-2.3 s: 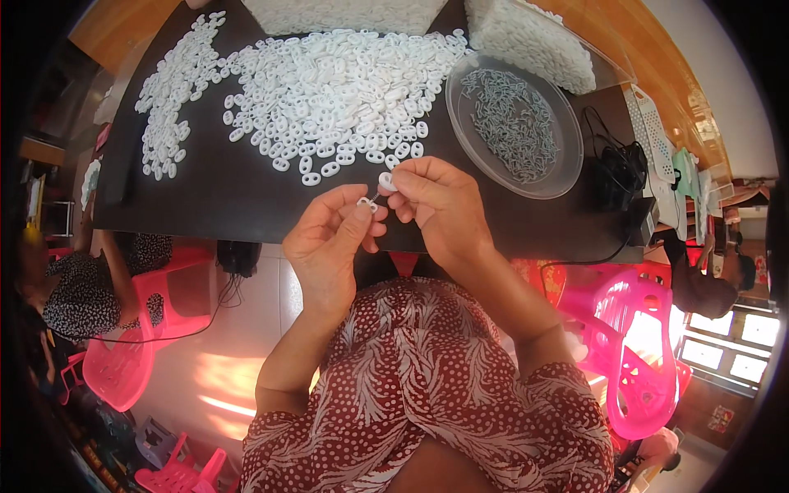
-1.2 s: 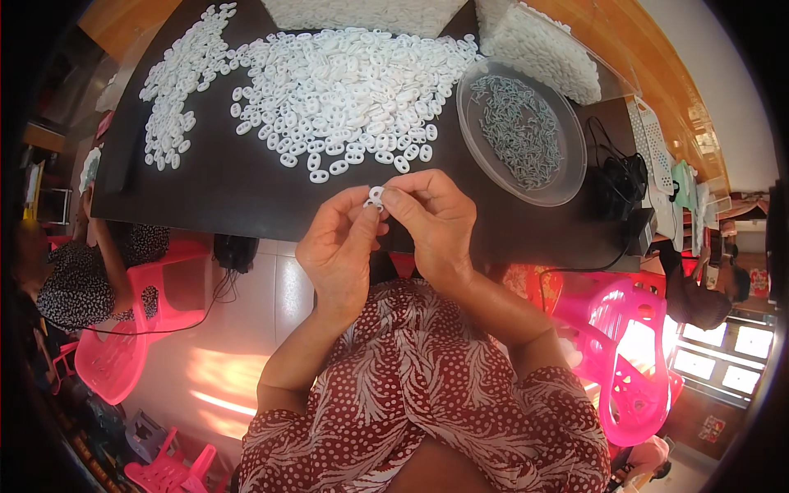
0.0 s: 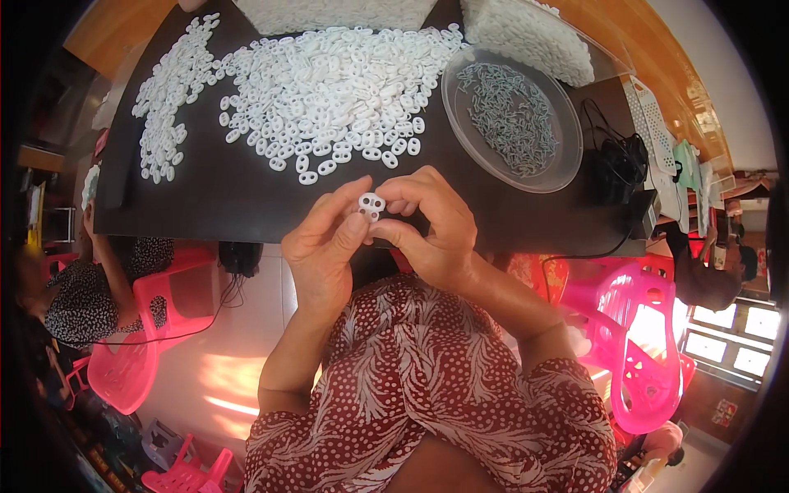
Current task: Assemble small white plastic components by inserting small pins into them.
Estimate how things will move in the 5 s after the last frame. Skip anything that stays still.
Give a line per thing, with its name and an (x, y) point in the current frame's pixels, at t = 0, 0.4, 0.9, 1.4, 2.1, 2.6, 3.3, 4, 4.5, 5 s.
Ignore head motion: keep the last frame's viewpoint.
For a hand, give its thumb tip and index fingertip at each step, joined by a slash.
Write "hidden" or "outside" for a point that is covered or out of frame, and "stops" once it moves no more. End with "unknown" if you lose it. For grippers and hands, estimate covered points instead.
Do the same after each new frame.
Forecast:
white oval two-hole plastic piece: (370, 214) (370, 219) (368, 220) (365, 228) (369, 227) (361, 228) (364, 231) (363, 229) (368, 222) (393, 201)
white oval two-hole plastic piece: (371, 202) (370, 209) (368, 210) (365, 220) (369, 220) (360, 221) (363, 226) (363, 227) (368, 221) (393, 199)
left hand: (359, 215)/(361, 183) (361, 220)/(359, 188) (360, 222)/(356, 192) (357, 237)/(351, 204) (357, 236)/(353, 208) (343, 235)/(346, 210) (350, 238)/(349, 212) (351, 237)/(353, 214) (350, 227)/(358, 207) (379, 209)/(380, 176)

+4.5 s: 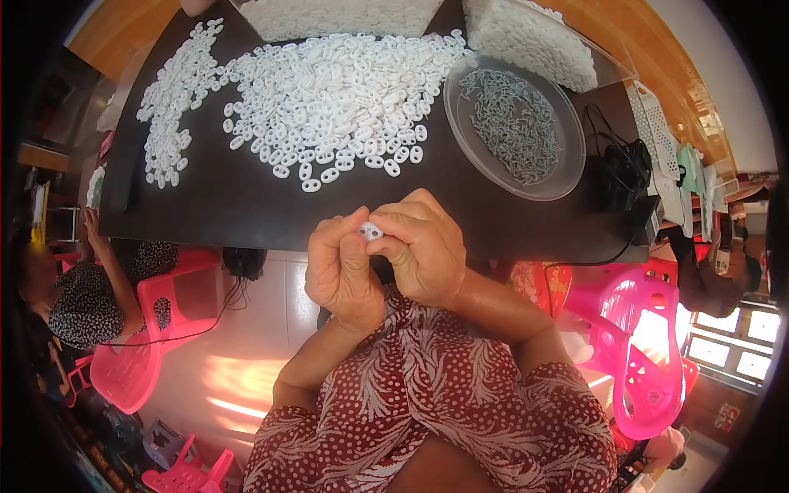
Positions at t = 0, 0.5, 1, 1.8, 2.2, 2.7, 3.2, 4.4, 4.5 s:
white oval two-hole plastic piece: (370, 232) (394, 211) hidden hidden hidden hidden hidden hidden hidden
white oval two-hole plastic piece: (370, 230) (395, 208) hidden hidden hidden hidden hidden hidden hidden
left hand: (352, 236)/(360, 216) (381, 218)/(382, 185) (385, 173)/(393, 159) (401, 145)/(402, 142) (400, 151)/(407, 145) (396, 147)/(411, 140) (392, 152)/(400, 143) (404, 208)/(390, 205) (408, 207)/(393, 206)
right hand: (366, 244)/(377, 217) (403, 218)/(411, 198) (596, 20)/(599, 19) (544, 79)/(543, 70) (509, 131)/(509, 126) (482, 147)/(486, 142) (477, 145)/(482, 140) (485, 140)/(495, 136) (486, 142)/(495, 140)

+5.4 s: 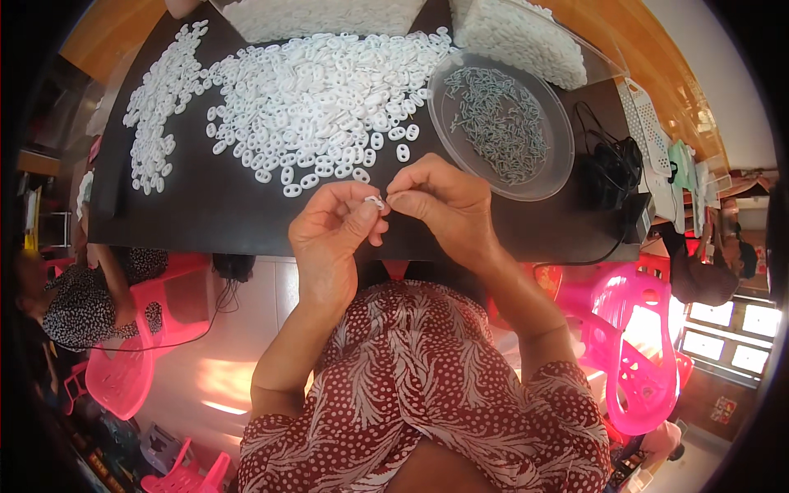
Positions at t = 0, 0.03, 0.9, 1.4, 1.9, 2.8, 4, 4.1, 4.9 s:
white oval two-hole plastic piece: (372, 202) (371, 203) (370, 210) (363, 214) (360, 213) (354, 211) stops
small metal pin: (385, 201) (384, 202) (377, 210) hidden hidden (361, 209) stops
left hand: (373, 203)/(373, 193) (372, 204)/(373, 193) (371, 213)/(368, 205) (362, 217)/(360, 209) unknown
right hand: (397, 204)/(396, 194) (395, 203)/(394, 194) (386, 211)/(386, 206) (378, 217)/(380, 214) (377, 207)/(384, 189) (373, 193)/(369, 183) (381, 193)/(381, 186) (379, 197)/(379, 188) unknown

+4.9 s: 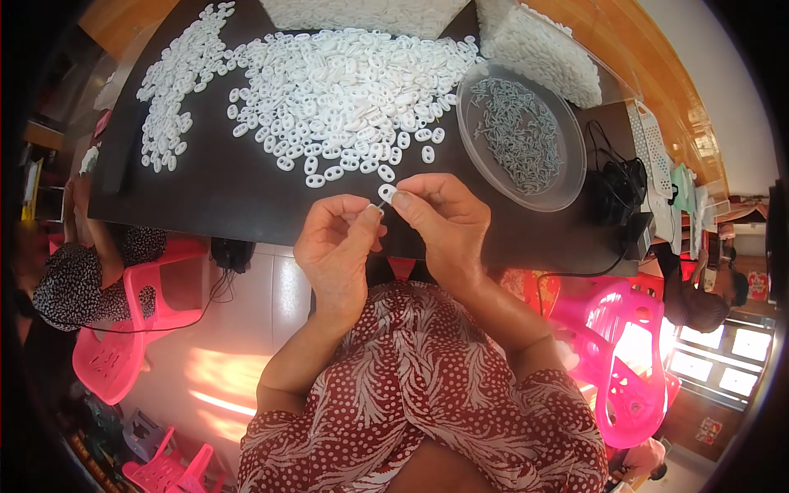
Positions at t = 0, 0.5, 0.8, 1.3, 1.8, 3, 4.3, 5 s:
white oval two-hole plastic piece: (375, 210) (378, 211) (379, 212) (380, 219) (377, 222) (377, 232) (370, 237) (371, 244)
white oval two-hole plastic piece: (385, 197) (381, 200) (381, 204) (380, 208) (378, 211) (378, 222) (370, 226) (372, 236)
left hand: (373, 210)/(363, 202) (374, 210)/(367, 191) (374, 211)/(371, 187) (370, 216)/(369, 194) (362, 219)/(363, 193) (371, 236)/(369, 203) (365, 242)/(360, 205) (369, 253)/(359, 217)

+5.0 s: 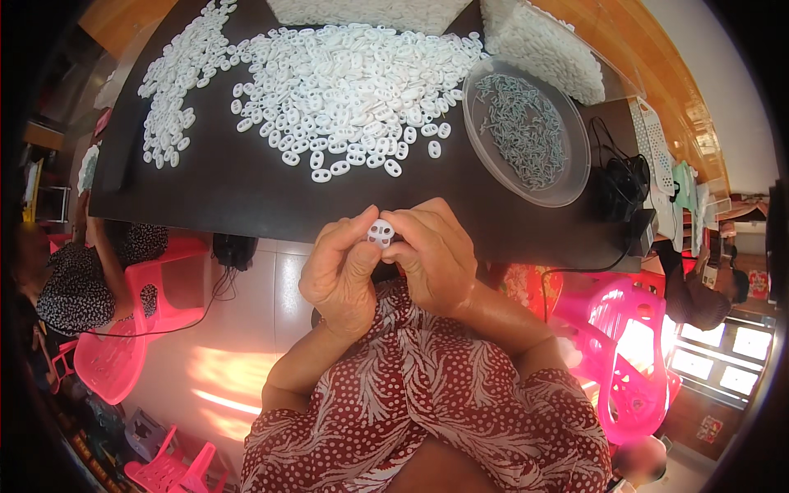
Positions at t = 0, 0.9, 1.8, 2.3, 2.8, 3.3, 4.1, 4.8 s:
white oval two-hole plastic piece: (380, 239) (378, 232) (378, 230) (372, 233) (398, 224) (604, 24) hidden hidden
white oval two-hole plastic piece: (381, 230) (378, 223) (378, 228) (372, 231) (398, 222) (604, 22) hidden hidden
left hand: (378, 248)/(367, 211) (370, 243)/(363, 212) (371, 245)/(362, 217) (365, 250)/(356, 216) (379, 239)/(376, 204) (366, 175)/(379, 155) (361, 196)/(374, 169) (407, 212)/(417, 175)
right hand: (387, 243)/(395, 215) (382, 238)/(390, 207) (374, 237)/(384, 212) (371, 239)/(380, 214) (407, 227)/(414, 207) (605, 23)/(607, 17) (459, 142)/(453, 126) (435, 163)/(428, 147)

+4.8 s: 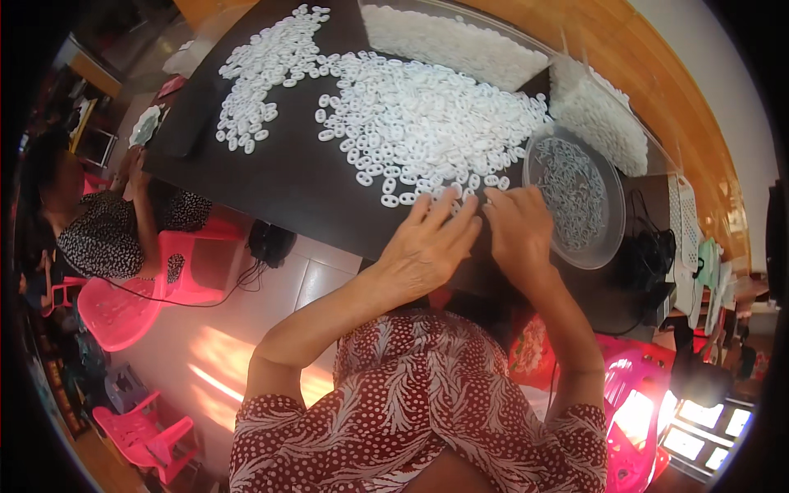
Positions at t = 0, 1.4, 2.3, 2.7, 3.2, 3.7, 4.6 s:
bunch of white oval plastic pieces: (432, 196) (375, 182) (369, 184) (351, 174) (347, 169) (326, 160) (311, 148)
left hand: (458, 248)/(474, 218) (389, 242)/(397, 202) (396, 238)/(387, 187) (374, 209)/(369, 172) (381, 225)/(382, 177) (382, 224)/(388, 179) (335, 194)/(347, 162)
right hand: (491, 210)/(489, 195) (480, 228)/(479, 212) (466, 236)/(462, 220) (464, 236)/(460, 220) (460, 236)/(456, 220) (453, 238)/(449, 222) (451, 239)/(447, 223)

